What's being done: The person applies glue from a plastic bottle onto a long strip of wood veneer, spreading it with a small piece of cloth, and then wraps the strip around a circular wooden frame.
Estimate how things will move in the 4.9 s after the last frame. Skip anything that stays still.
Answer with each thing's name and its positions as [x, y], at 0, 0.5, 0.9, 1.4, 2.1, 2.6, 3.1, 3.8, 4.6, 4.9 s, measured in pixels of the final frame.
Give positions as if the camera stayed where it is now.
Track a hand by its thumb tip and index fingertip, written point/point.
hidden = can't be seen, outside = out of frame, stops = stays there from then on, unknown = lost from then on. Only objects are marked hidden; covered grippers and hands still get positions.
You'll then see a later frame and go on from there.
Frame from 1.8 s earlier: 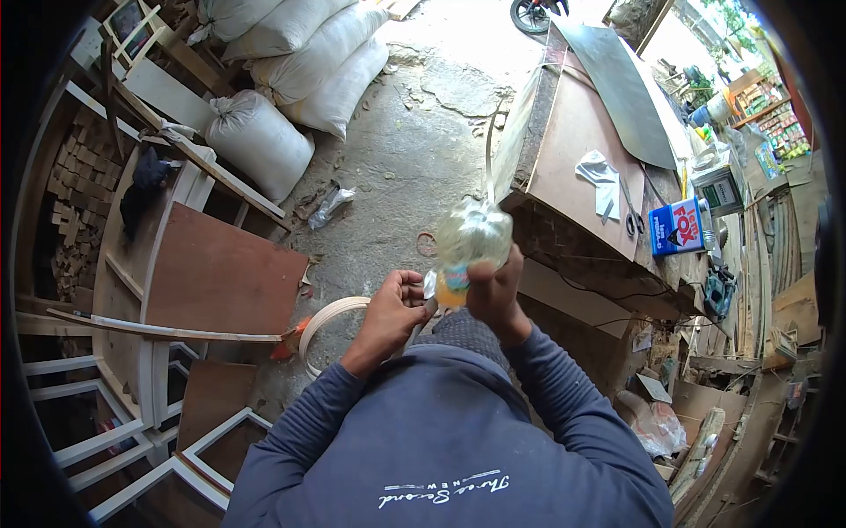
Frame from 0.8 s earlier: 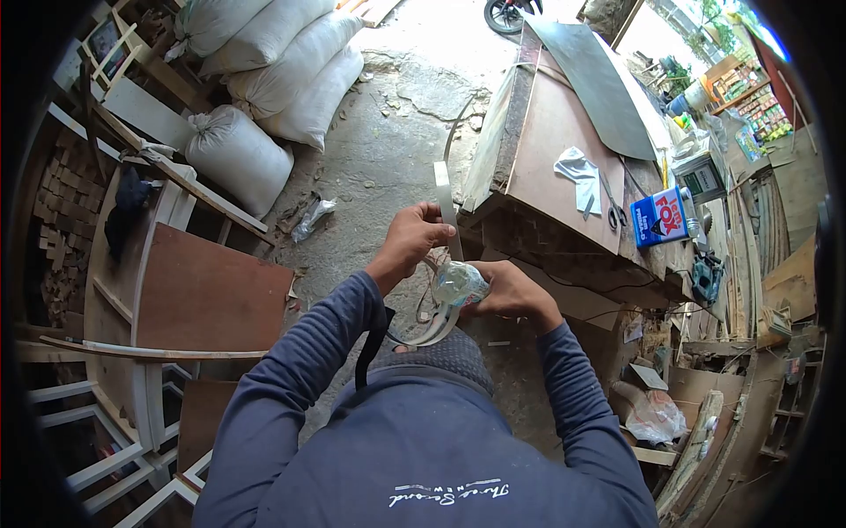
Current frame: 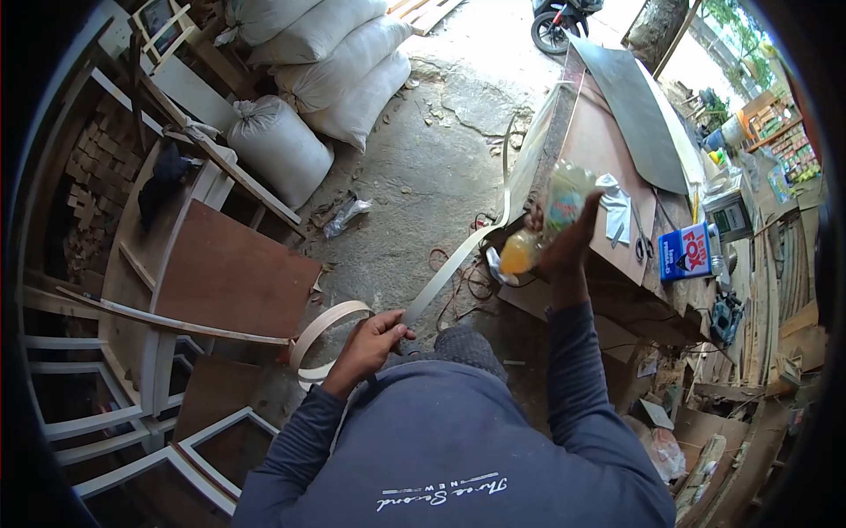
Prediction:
clear plastic glue bottle with cloth tip: [555, 214] [491, 240] [506, 251] [511, 257] [521, 245] [535, 242] [565, 219] [530, 275] [558, 244] [495, 323]
long wood veneer strip: [443, 275] [437, 326] [452, 340] [404, 393] [481, 345] [496, 340] [501, 312] [477, 350] [484, 287] [490, 259]
left hand: [404, 328]/[411, 316] [424, 351]/[422, 337] [446, 362]/[440, 348] [462, 372]/[451, 360] [472, 385]/[465, 371] [489, 372]/[484, 362] [492, 359]/[488, 351] [479, 362]/[475, 353] [470, 337]/[457, 319] [468, 302]/[463, 292]
right hand: [601, 192]/[550, 191] [535, 205]/[484, 205] [543, 227]/[491, 240] [546, 226]/[490, 240] [549, 222]/[509, 235] [564, 221]/[520, 235] [598, 201]/[552, 204] [567, 266]/[508, 256] [561, 251]/[542, 229] [513, 344]/[485, 303]

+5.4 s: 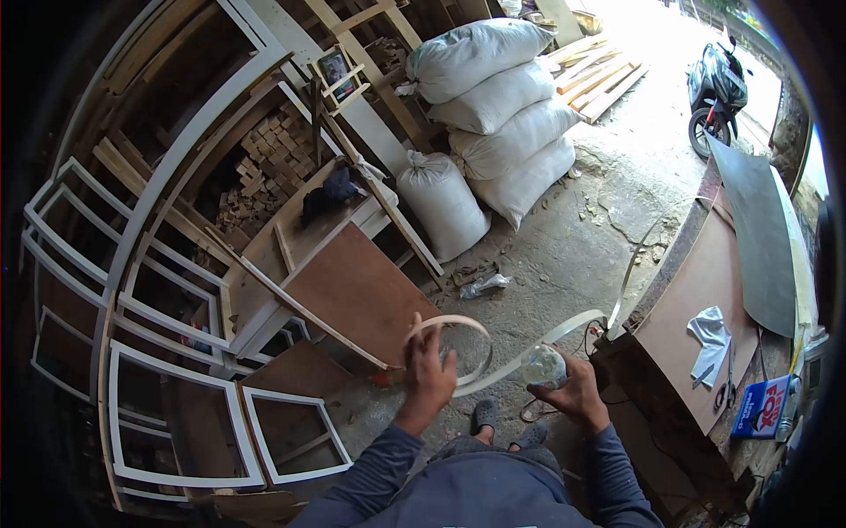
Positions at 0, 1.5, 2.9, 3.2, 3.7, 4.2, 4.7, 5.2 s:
clear plastic glue bottle with cloth tip: [543, 367] [547, 400] [542, 364] [604, 322] [612, 323] [584, 348] [556, 364] [602, 339]
long wood veneer strip: [502, 371] [537, 367] [480, 417] [520, 398] [525, 394] [498, 406] [503, 408] [524, 390]
left hand: [442, 351]/[432, 320] [495, 390]/[510, 390] [471, 425]/[479, 421] [465, 429]/[475, 422] [462, 427]/[470, 425] [475, 424]/[479, 425] [506, 414]/[509, 404] [505, 410]/[516, 385]
right hand: [533, 389]/[546, 346] [535, 422]/[549, 368] [551, 383]/[537, 341] [625, 308]/[602, 308] [634, 313]/[614, 314] [610, 347]/[580, 329] [559, 382]/[560, 342] [617, 342]/[603, 323]

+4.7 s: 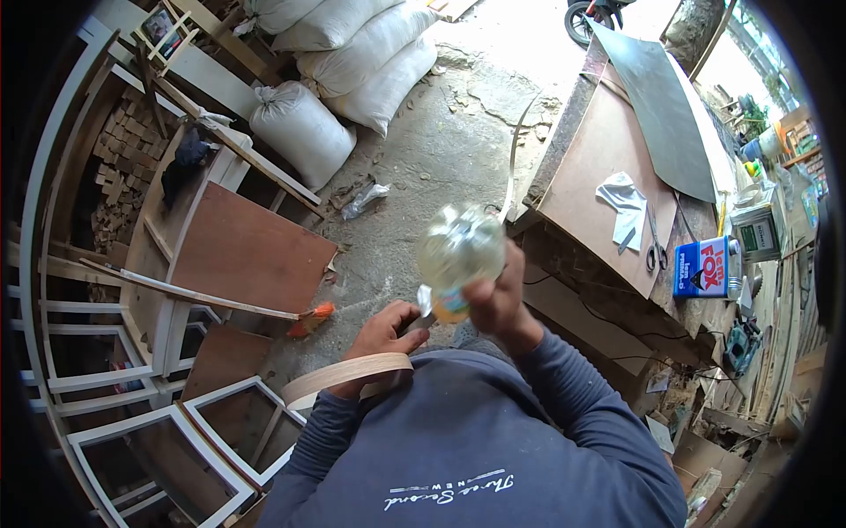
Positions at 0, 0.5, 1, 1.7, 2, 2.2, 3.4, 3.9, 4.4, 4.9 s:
clear plastic glue bottle with cloth tip: [459, 259] [510, 215] [485, 244] [471, 260] [511, 232] [459, 283] [462, 284] [536, 287] [477, 309] [428, 303]
long wood veneer strip: [418, 325] [434, 298] [421, 314] [423, 314] [440, 266] [433, 234] [420, 275] [504, 363] [443, 265] [415, 243]
left hand: [423, 331]/[424, 318] [420, 328]/[423, 295] [418, 326]/[412, 292] [416, 317]/[401, 294] [406, 301]/[381, 283] [406, 268]/[385, 255] [386, 295]/[385, 307] [469, 373]/[463, 373] [422, 321]/[417, 325] [392, 319]/[397, 320]
right hand: [471, 281]/[456, 230] [531, 213]/[505, 197] [489, 257]/[475, 226] [465, 282]/[463, 235] [486, 251]/[509, 219] [444, 317]/[449, 261] [461, 313]/[450, 269] [530, 308]/[523, 275] [481, 333]/[465, 281] [430, 330]/[432, 283]

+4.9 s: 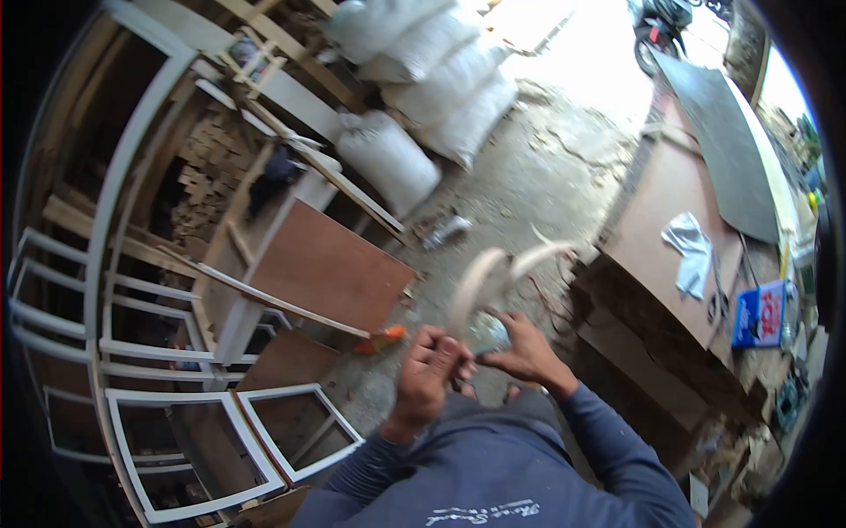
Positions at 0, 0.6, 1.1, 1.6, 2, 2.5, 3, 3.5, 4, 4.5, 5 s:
clear plastic glue bottle with cloth tip: [489, 334] [437, 355] [379, 339] [381, 325] [394, 324] [413, 322] [586, 335] [589, 343] [487, 423] [467, 407] [501, 381]
long wood veneer strip: [478, 277] [420, 282] [350, 259] [357, 303] [383, 300] [373, 276] [418, 318] [473, 368] [463, 451] [452, 448] [456, 436]
left hand: [449, 341]/[455, 344] [362, 273]/[374, 275] [309, 258]/[320, 265] [296, 231]/[321, 223] [387, 332]/[376, 300] [323, 299]/[329, 283] [349, 384]/[356, 385] [433, 453]/[440, 447] [452, 467]/[460, 463] [433, 480]/[443, 474] [426, 486]/[439, 485]
right hand: [487, 359]/[495, 316] [429, 383]/[419, 347] [375, 364]/[376, 323] [372, 356]/[369, 311] [379, 341]/[390, 285] [401, 323]/[401, 296] [587, 345]/[575, 325] [635, 316]/[580, 319] [517, 420]/[478, 379] [479, 405]/[461, 390] [529, 368]/[497, 354]

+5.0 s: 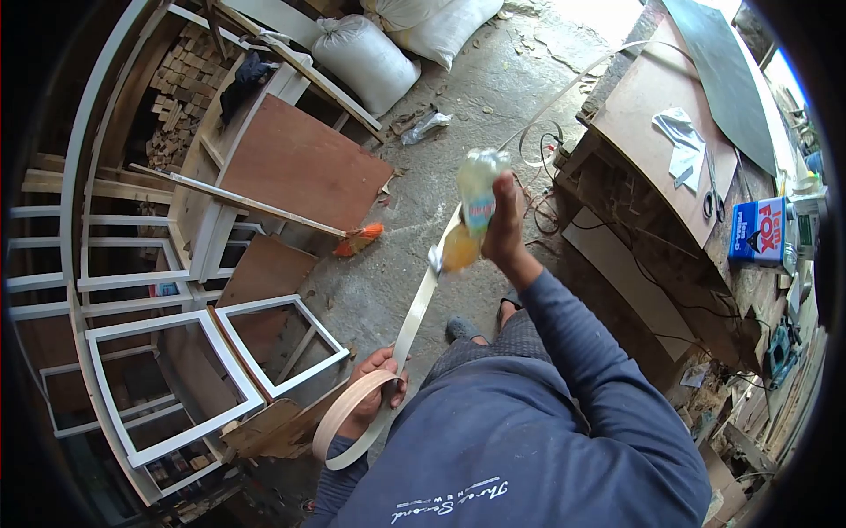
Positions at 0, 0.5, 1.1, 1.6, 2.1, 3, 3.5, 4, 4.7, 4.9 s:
clear plastic glue bottle with cloth tip: [476, 207] [509, 190] [469, 231] [463, 209] [545, 192] [498, 192] [448, 273] [481, 379] [459, 371] [462, 337]
long wood veneer strip: [426, 290] [445, 262] [413, 317] [416, 291] [442, 232] [429, 268] [435, 246] [440, 296] [436, 304] [432, 288]
left hand: [391, 358]/[407, 358] [389, 366]/[405, 366] [383, 367]/[397, 364] [372, 365]/[387, 365] [376, 359]/[391, 360] [385, 357]/[399, 361] [432, 326]/[437, 307] [433, 365]/[442, 337] [417, 383]/[425, 363] [412, 379]/[419, 359]
right hand: [507, 181]/[470, 182] [534, 162]/[507, 171] [509, 216]/[462, 195] [489, 187]/[459, 192] [586, 175]/[553, 164] [536, 167]/[494, 167] [480, 291]/[443, 238] [480, 440]/[483, 344] [493, 419]/[466, 328] [482, 378]/[458, 298]

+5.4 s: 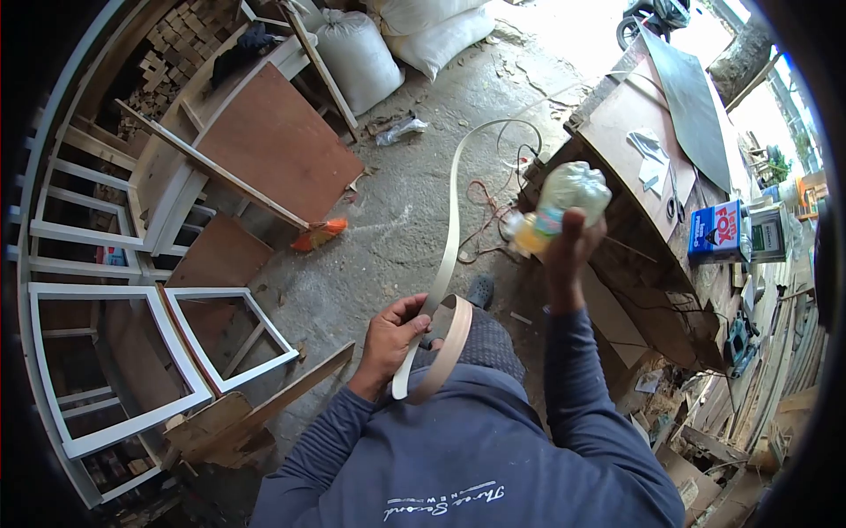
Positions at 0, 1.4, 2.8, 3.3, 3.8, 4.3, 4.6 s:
clear plastic glue bottle with cloth tip: [563, 207] [360, 365] [362, 234] [367, 240] [379, 232] [386, 235] [434, 232]
long wood veneer strip: [453, 231] [392, 292] [280, 344] [270, 352] [257, 354] [439, 273] [332, 323]
left hand: [427, 316]/[429, 298] [286, 341]/[298, 343] [237, 378]/[262, 351] [230, 374]/[254, 348] [211, 382]/[227, 352] [215, 384]/[233, 358] [209, 392]/[225, 367]
right hand: [576, 213]/[565, 184] [355, 395]/[331, 359] [437, 189]/[341, 221] [451, 194]/[347, 214] [460, 186]/[366, 202] [468, 195]/[373, 200] [488, 202]/[422, 210]

